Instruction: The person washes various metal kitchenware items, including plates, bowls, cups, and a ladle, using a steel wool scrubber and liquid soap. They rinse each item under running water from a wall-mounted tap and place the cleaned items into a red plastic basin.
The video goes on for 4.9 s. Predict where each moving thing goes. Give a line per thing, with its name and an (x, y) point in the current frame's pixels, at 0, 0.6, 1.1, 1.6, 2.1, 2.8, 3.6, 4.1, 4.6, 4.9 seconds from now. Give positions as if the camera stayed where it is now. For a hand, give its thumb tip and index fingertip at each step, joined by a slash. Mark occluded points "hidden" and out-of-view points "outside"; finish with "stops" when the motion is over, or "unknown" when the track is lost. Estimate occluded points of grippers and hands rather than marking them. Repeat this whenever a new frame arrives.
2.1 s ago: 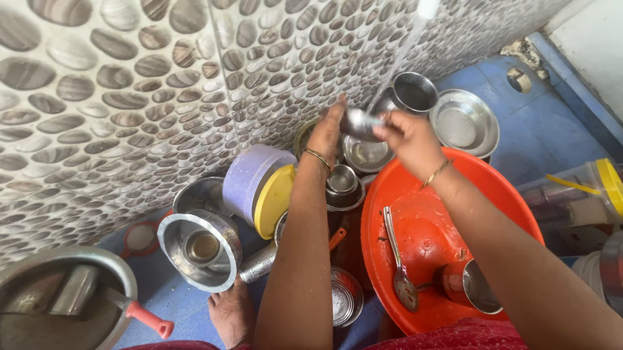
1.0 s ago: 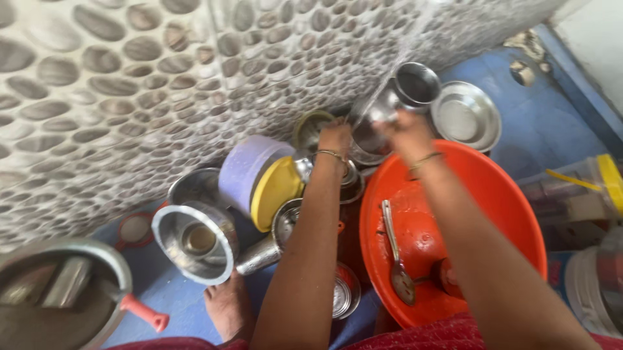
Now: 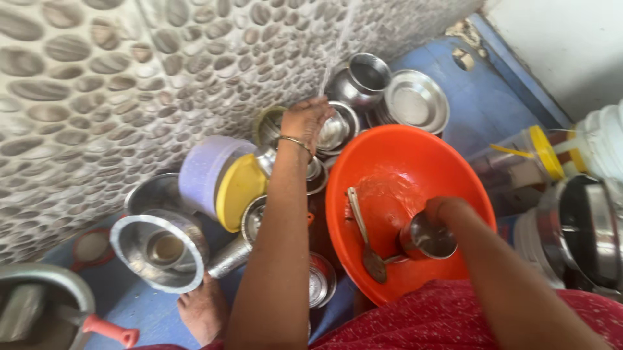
wide steel cup: (428, 236) (317, 110) (296, 122) (293, 105) (250, 129) (322, 112) (292, 124) stops
slotted steel serving spoon: (366, 239) (366, 239) (366, 239) (366, 239) (366, 239) (366, 239) (354, 236) (359, 115) (297, 114) (317, 101)
left hand: (326, 105)/(325, 98) (298, 106)/(299, 102) (292, 121)/(283, 121) (280, 105)/(280, 94) (250, 111)/(252, 113) (325, 95)/(326, 88) (322, 97)/(322, 91) (285, 87)/(291, 95) (264, 92)/(273, 125) (277, 106)/(281, 124)
right hand: (437, 227)/(434, 218) (338, 118)/(335, 98) (323, 128)/(321, 110) (316, 84)/(314, 77) (303, 157)/(294, 140) (339, 129)/(343, 129) (355, 249)/(361, 240) (362, 132)/(373, 134) (293, 124)/(288, 119) (304, 103)/(309, 104)

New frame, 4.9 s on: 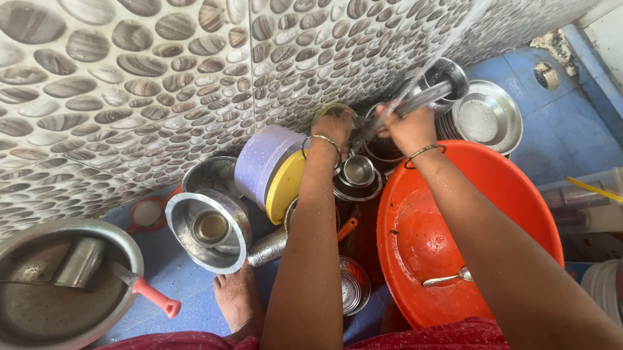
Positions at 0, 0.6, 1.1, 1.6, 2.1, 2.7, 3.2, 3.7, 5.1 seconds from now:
slotted steel serving spoon: (397, 110) (403, 116) (387, 123) (374, 127) (372, 140) hidden hidden hidden hidden
small steel spoon: (449, 278) (449, 278) (449, 278) (449, 278) (449, 278) (449, 278) (455, 279) (482, 154) hidden
red plastic basin: (467, 235) (467, 235) (467, 235) (467, 235) (467, 235) (467, 235) (467, 235) (467, 235) (452, 248)
left hand: (348, 108)/(346, 125) (346, 140)/(336, 125) (342, 134)/(325, 136) (334, 122)/(322, 132) (308, 108)/(300, 109) (393, 117)/(392, 113) (397, 103)/(399, 98) (377, 100)/(386, 100) (397, 141)/(379, 140)
right hand: (379, 109)/(383, 111) (386, 110)/(381, 115) (378, 122)/(373, 118) (378, 135)/(373, 129) (375, 150)/(367, 129) (420, 129)/(413, 122) (466, 239)/(470, 248) (473, 158)/(472, 153) (541, 234)/(554, 240)

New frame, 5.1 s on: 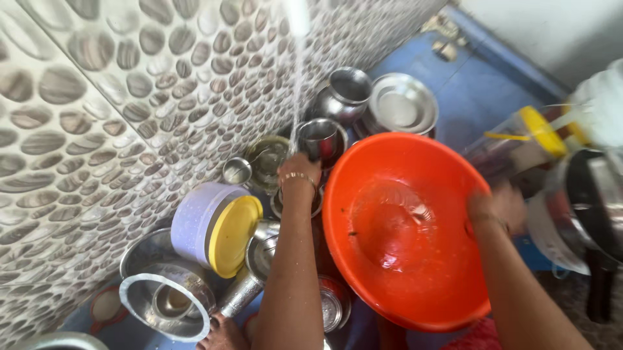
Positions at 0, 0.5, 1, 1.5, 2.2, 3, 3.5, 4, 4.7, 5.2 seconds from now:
red plastic basin: (409, 231) (408, 207) (332, 210) (318, 240) (346, 196) (381, 198) (360, 240) (278, 262) (357, 212) (381, 211)
left hand: (319, 159)/(306, 163) (313, 173)/(293, 166) (217, 199)/(208, 183) (184, 249)/(170, 235) (211, 217)/(199, 218) (236, 222)/(241, 227) (262, 230)/(296, 240) (267, 230)/(293, 236) (240, 242)/(227, 222) (272, 226)/(266, 211)
right hand: (471, 191)/(484, 192) (497, 248)/(501, 245) (434, 208)/(434, 198) (425, 206)/(423, 202) (464, 183)/(468, 165) (549, 170)/(548, 136) outside unknown

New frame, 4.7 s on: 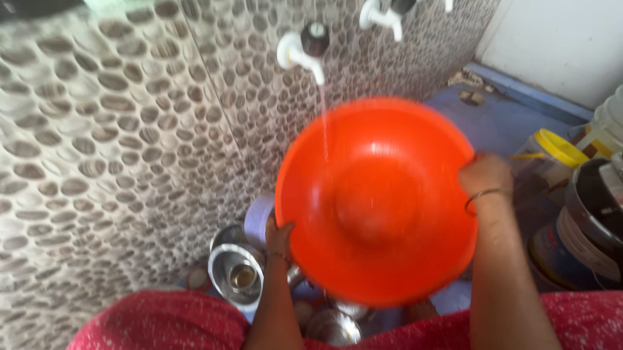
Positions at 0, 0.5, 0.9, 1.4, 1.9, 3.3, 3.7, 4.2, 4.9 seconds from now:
red plastic basin: (378, 201) (401, 206) (436, 200) (458, 183) (407, 195) (432, 235) stops
round red-rimmed soap tub: outside outside outside outside outside (375, 156) (353, 167) (339, 165) (315, 175)
steel wool scrubber: hidden outside outside outside outside (394, 153) (384, 168) (428, 143) (352, 195)
left hand: (294, 224)/(287, 212) (317, 215)/(313, 206) (362, 211)/(363, 194) (389, 199)/(391, 187) (356, 221)/(343, 211) (386, 186)/(354, 139) (343, 171)/(339, 160) (309, 172)/(329, 160) (314, 187)/(315, 190)
right hand: (472, 165)/(474, 166) (452, 197)/(473, 194) (341, 94)/(350, 62) (310, 56)/(305, 25) (137, 13)/outside (397, 145)/(397, 148) (397, 175)/(400, 157) (440, 152)/(435, 135) (347, 208)/(353, 189)

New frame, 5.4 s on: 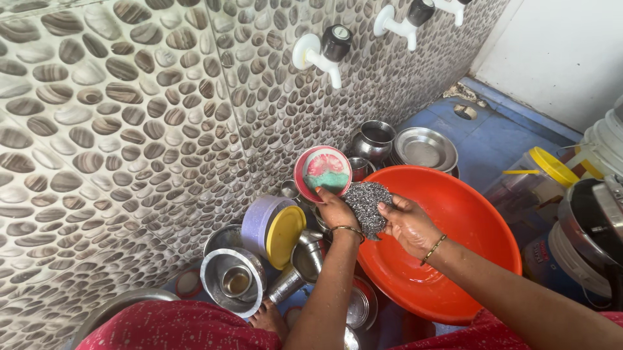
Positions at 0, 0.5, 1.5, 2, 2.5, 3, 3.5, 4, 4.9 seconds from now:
round red-rimmed soap tub: (323, 174) (340, 172) (336, 134) (340, 135) (350, 157) (384, 181) (396, 199) (400, 192) (420, 187)
steel wool scrubber: (367, 207) (418, 149) (380, 49) (381, 52) (381, 103) (453, 176) (467, 183) (459, 179) (438, 186)
left hand: (317, 189)/(324, 189) (327, 180)/(328, 180) (319, 142)/(331, 146) (321, 143)/(332, 146) (331, 156)/(342, 167) (361, 174)/(370, 185) (378, 196)/(382, 201) (379, 190)/(383, 192) (363, 185)/(363, 183)
right hand: (381, 204)/(372, 200) (426, 129)/(410, 117) (346, 51)/(326, 20) (344, 50)/(328, 19) (359, 69)/(379, 63) (449, 179)/(454, 172) (463, 186)/(467, 168) (468, 196)/(448, 187) (450, 203)/(448, 202)

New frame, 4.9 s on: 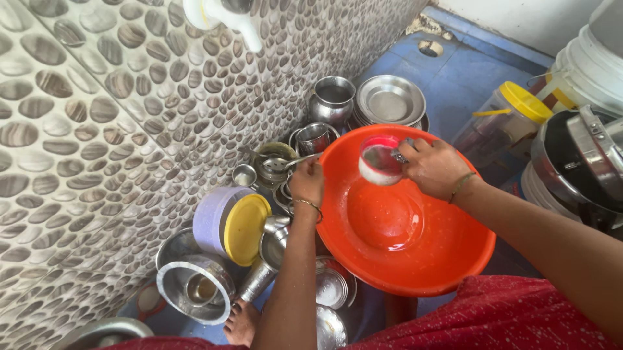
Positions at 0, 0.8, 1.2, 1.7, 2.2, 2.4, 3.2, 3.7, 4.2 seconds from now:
red plastic basin: (404, 210) (400, 190) stops
round red-rimmed soap tub: (382, 160) (372, 204) (376, 198) stops
steel wool scrubber: (402, 155) (354, 171) (332, 179) hidden hidden hidden (383, 245) stops
clear bottle of dark liquid soap: hidden hidden hidden hidden hidden hidden (214, 31) (361, 151) (340, 166)
left hand: (319, 163)/(320, 160) (110, 112)/(79, 85) (207, 135)/(193, 107) (148, 147)/(105, 108) unknown
right hand: (416, 174)/(414, 173) (368, 185)/(369, 179) (340, 179)/(340, 168) (272, 192)/(287, 190) outside outside (324, 121)/(309, 90) (420, 104)/(405, 126) (385, 155)/(374, 134)

